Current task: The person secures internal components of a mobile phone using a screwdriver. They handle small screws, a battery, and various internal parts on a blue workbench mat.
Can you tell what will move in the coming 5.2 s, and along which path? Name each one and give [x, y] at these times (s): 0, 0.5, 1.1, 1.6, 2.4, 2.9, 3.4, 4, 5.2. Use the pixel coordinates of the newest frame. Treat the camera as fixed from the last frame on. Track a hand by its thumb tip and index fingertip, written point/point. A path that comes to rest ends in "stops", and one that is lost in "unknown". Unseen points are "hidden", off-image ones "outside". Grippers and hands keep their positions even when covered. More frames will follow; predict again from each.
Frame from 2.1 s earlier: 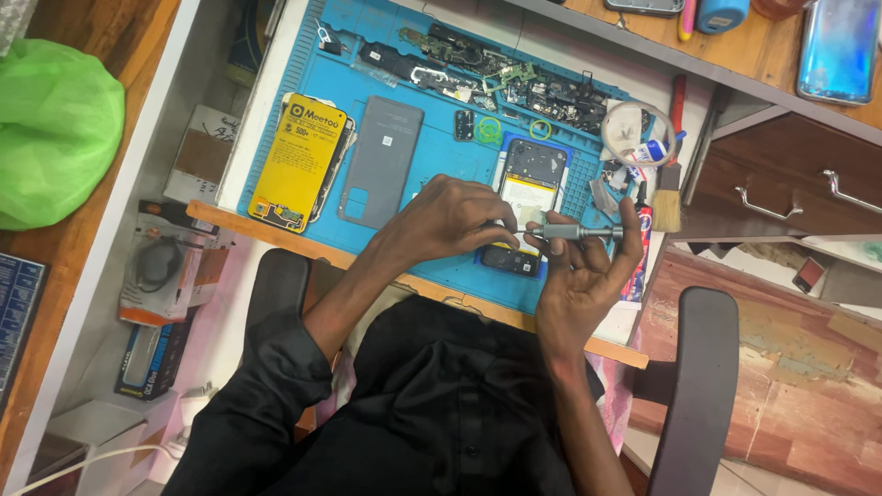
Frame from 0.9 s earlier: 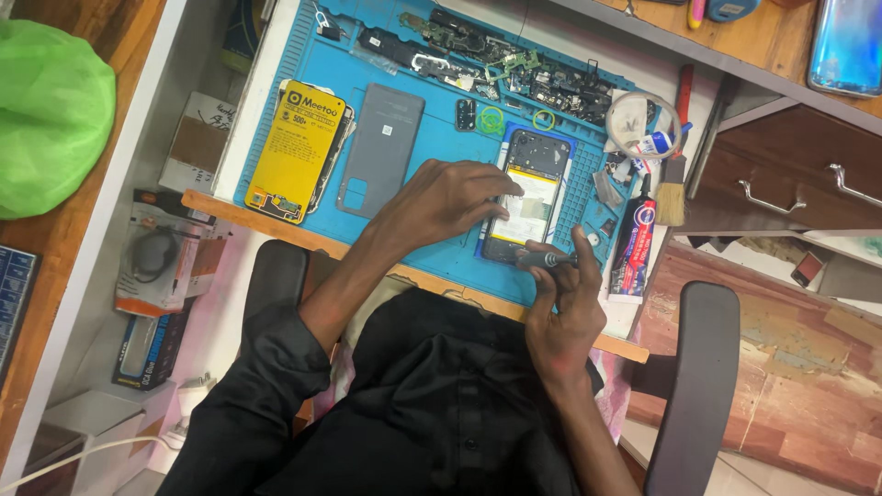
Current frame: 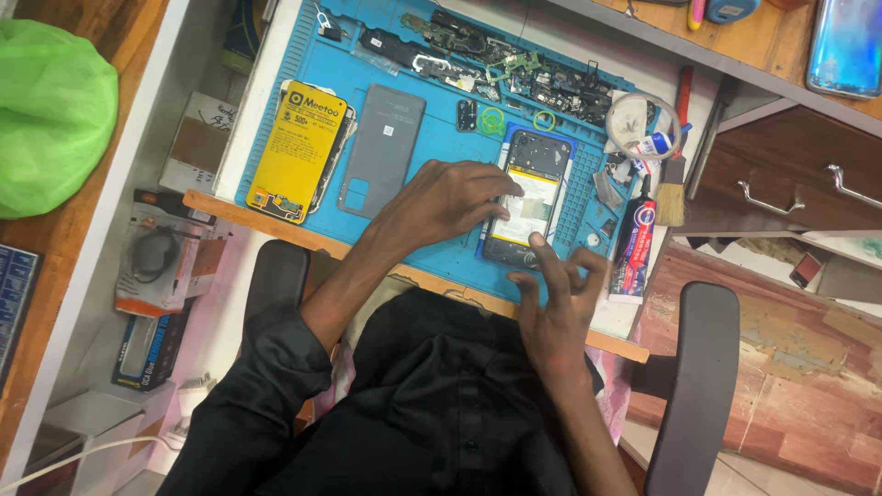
silver precision screwdriver: [535, 255] [522, 258] [505, 258] [514, 257] [456, 155] [447, 139] [450, 143] [522, 155] [530, 161]
left hand: [505, 219]/[513, 193] [504, 220]/[514, 196] [381, 75]/[385, 68] [328, 59]/[336, 53] [332, 60]/[341, 55] [336, 61]/[346, 57] [369, 76]/[380, 73] [468, 194]/[471, 163] [469, 181]/[471, 165]
right hand: [522, 271]/[533, 240] [521, 273]/[520, 249] [520, 272]/[507, 251] [517, 262]/[518, 237] [446, 170]/[478, 110] [439, 149]/[474, 89] [442, 150]/[481, 90] [512, 160]/[568, 122] [512, 167]/[577, 124]

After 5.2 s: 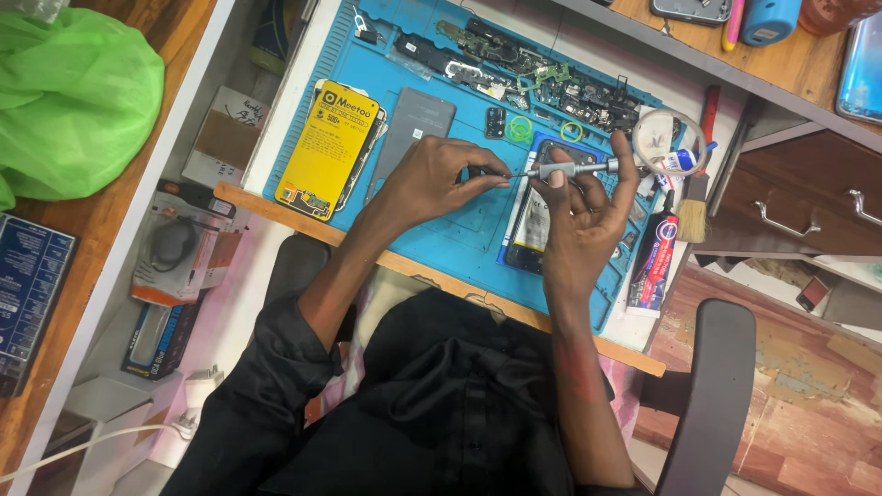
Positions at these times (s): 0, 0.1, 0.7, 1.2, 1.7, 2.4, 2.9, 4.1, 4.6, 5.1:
silver precision screwdriver: [569, 169] [571, 170] [632, 263] [618, 261] [609, 269] [582, 271] [589, 271] [593, 224] [593, 230] [568, 232]
left hand: [503, 187]/[505, 171] [502, 187]/[503, 172] [521, 215]/[519, 213] [530, 235]/[527, 228] [529, 235]/[529, 225] [522, 233]/[528, 223] [525, 234]/[529, 228] [529, 237]/[529, 217] [520, 220]/[522, 210] [513, 210]/[513, 205]
right hand: [552, 175]/[618, 135] [556, 175]/[620, 138] [620, 266]/[678, 228] [607, 268]/[666, 227] [596, 277]/[648, 240] [589, 281]/[590, 259] [587, 282]/[597, 257] [571, 232]/[655, 193] [570, 233]/[649, 196] [544, 241]/[608, 195]

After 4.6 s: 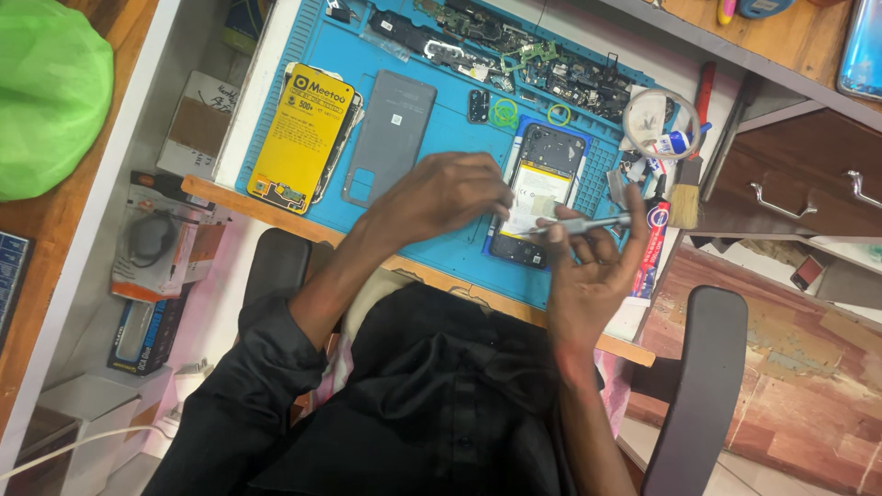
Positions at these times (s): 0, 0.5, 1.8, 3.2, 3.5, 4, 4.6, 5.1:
silver precision screwdriver: [579, 225] [552, 227] [513, 233] [578, 210] [569, 198] [565, 199] [552, 233] [545, 233]
left hand: [503, 214]/[506, 204] [496, 204]/[497, 199] [497, 213]/[496, 195] [499, 204]/[490, 190] [500, 209]/[492, 193] [501, 210]/[491, 193] [482, 190]/[490, 184] [485, 192]/[489, 187]
right hand: [555, 228]/[636, 189] [528, 236]/[594, 189] [520, 249]/[507, 216] [561, 215]/[632, 185] [547, 203]/[622, 170] [547, 205]/[619, 177] [534, 239]/[595, 194] [527, 239]/[587, 194]

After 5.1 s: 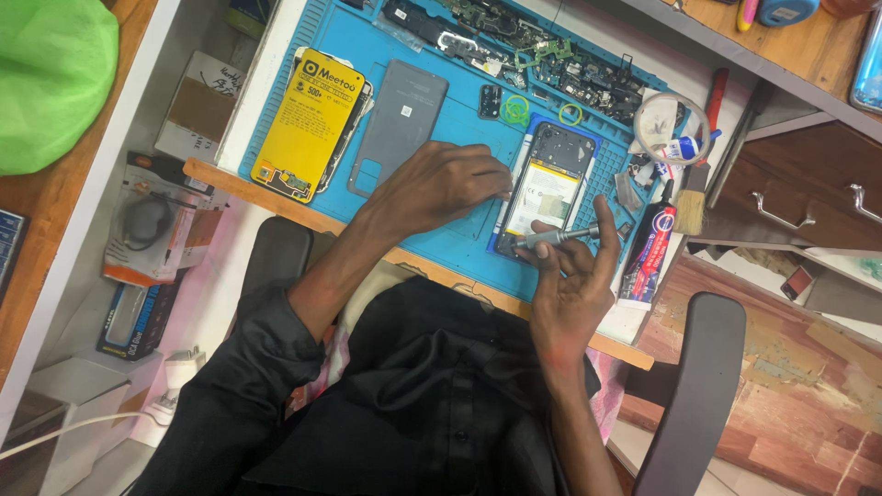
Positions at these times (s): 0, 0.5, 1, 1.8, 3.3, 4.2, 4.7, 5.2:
silver precision screwdriver: [557, 237] [554, 238] [553, 238] [551, 239] [543, 244] [553, 240] [549, 238] [516, 245]
right hand: [538, 242]/[601, 200] [539, 244]/[600, 201] [540, 245]/[600, 200] [536, 246]/[596, 204] [531, 250]/[582, 210] [525, 257]/[601, 205] [524, 254]/[596, 201] [505, 257]/[530, 226]

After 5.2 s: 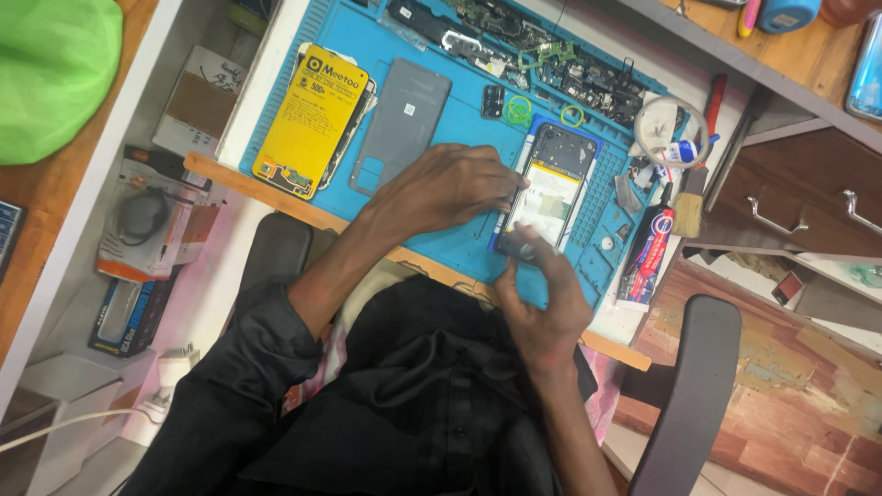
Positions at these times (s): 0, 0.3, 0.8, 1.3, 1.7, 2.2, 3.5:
silver precision screwdriver: [521, 248] [501, 264] [510, 255] [503, 260] [600, 220] [577, 210] [585, 216]
right hand: [509, 260]/[536, 229] [517, 284]/[489, 260] [509, 274]/[513, 242] [516, 279]/[501, 251] [581, 224]/[671, 194] [559, 216]/[643, 187] [565, 218]/[650, 200]

